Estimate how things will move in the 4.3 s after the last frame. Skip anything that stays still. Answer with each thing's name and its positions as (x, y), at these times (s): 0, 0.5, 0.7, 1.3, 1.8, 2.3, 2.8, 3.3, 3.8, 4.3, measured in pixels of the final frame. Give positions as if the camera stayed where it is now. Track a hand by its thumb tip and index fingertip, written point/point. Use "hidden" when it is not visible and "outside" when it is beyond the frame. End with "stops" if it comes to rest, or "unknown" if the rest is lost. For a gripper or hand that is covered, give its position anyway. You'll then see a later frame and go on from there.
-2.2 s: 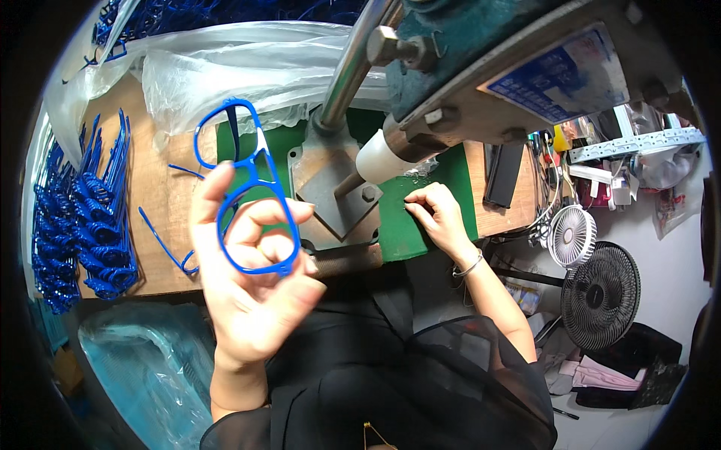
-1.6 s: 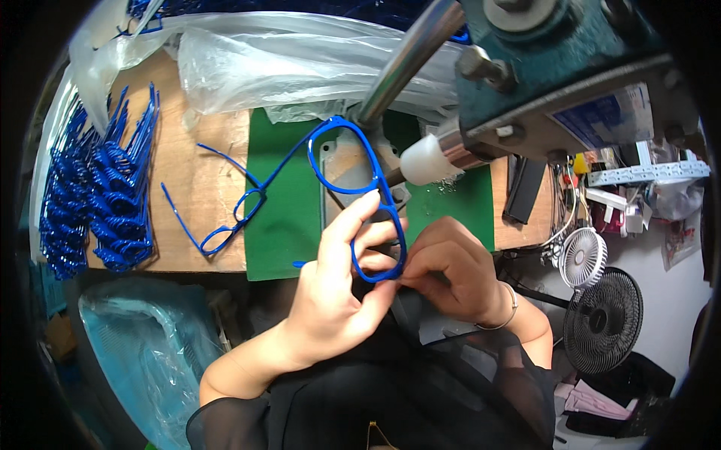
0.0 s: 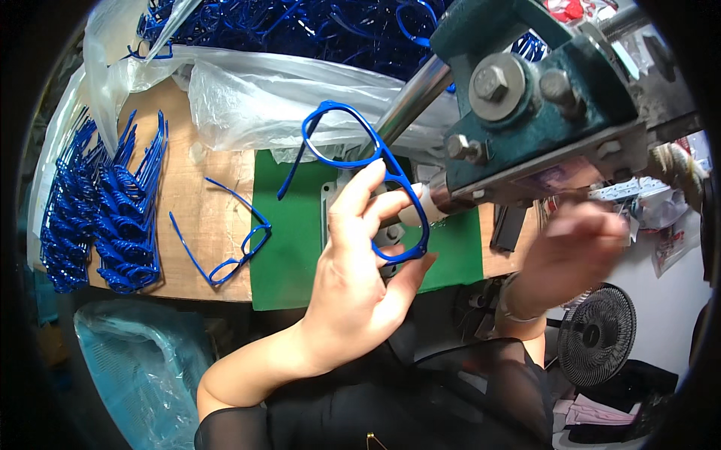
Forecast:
blue eyeglass frame: (381, 166) (416, 144) (412, 144) (329, 223) (357, 252) (382, 325) (380, 330) (383, 335) (423, 259) (445, 263)
cloth-wrapped press lever: (679, 172) (648, 251) (631, 248) (676, 163) (676, 163) (676, 163) (676, 163) (676, 163) (676, 163) (681, 187)
left hand: (419, 261)/(376, 163) (446, 220)/(427, 169) (454, 223)/(422, 168) (376, 308)/(324, 223) (377, 293)/(341, 232) (389, 330)/(390, 294) (389, 334)/(392, 296) (395, 341)/(399, 305) (426, 250)/(404, 202) (441, 232)/(419, 196)
right hand: (603, 243)/(585, 219) (661, 361)/(679, 276) (653, 363)/(675, 261) (438, 243)/(439, 241) (419, 247)/(424, 246) (391, 294)/(397, 284) (392, 298)/(395, 290) (396, 300)/(400, 292) (436, 245)/(440, 239) (685, 326)/(686, 306)

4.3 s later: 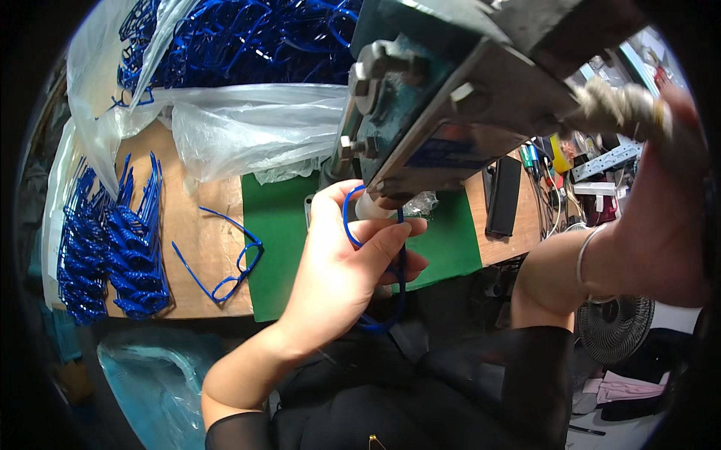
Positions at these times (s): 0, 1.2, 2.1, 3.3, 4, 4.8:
blue eyeglass frame: (389, 253) (289, 260) (235, 278) stops
blue eyeglass frame: hidden hidden hidden (284, 231) (342, 238) (344, 244)
left hand: (400, 225)/(380, 194) (310, 272)/(307, 254) (193, 53)/(197, 53) (342, 304)/(263, 231) (372, 305)/(332, 242) (373, 314)/(333, 243)
right hand: (690, 293)/(690, 267) (413, 249)/(420, 219) (416, 251)/(415, 244) (417, 240)/(419, 239) (375, 305)/(379, 294) (375, 315)/(378, 299)

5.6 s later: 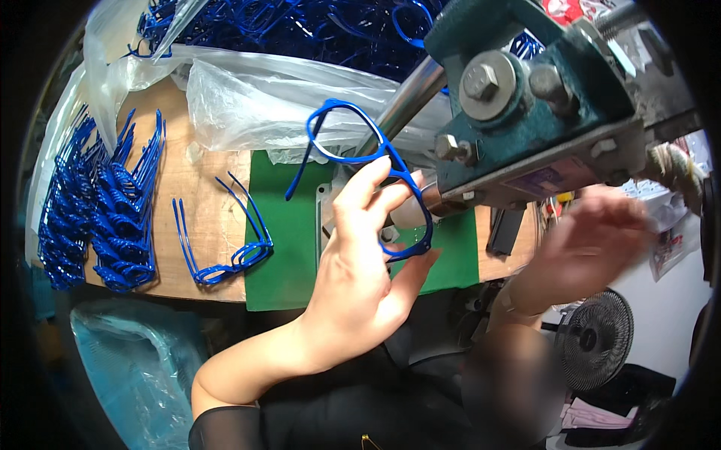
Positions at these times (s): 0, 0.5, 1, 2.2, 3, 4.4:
blue eyeglass frame: (388, 166) (406, 153) (405, 162) (380, 327) (381, 330) (449, 267)
cloth-wrapped press lever: (680, 171) (649, 258) (688, 179) hidden hidden (671, 183)
left hand: (416, 257)/(382, 164) (442, 225)/(406, 157) (422, 238)/(391, 157) (385, 336)/(384, 296) (392, 350)/(391, 305) (435, 241)/(409, 193)

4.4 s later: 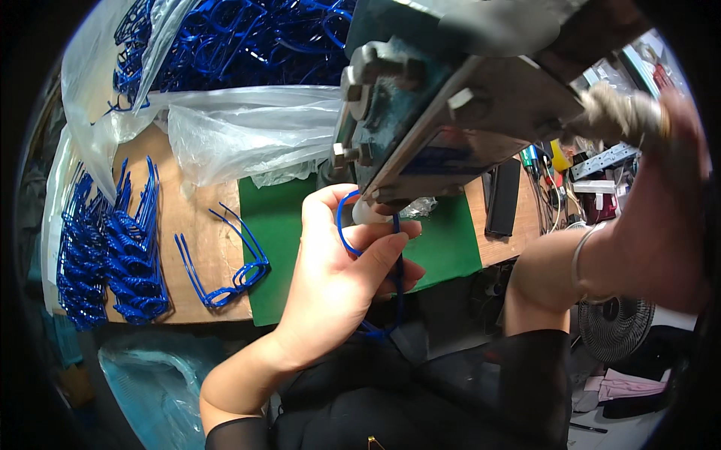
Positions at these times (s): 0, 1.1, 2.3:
blue eyeglass frame: (385, 261) (312, 281) (228, 289)
cloth-wrapped press lever: (642, 119) (644, 97) hidden
left hand: (397, 237)/(368, 195) (336, 275)/(318, 241) (175, 72)/(192, 84)

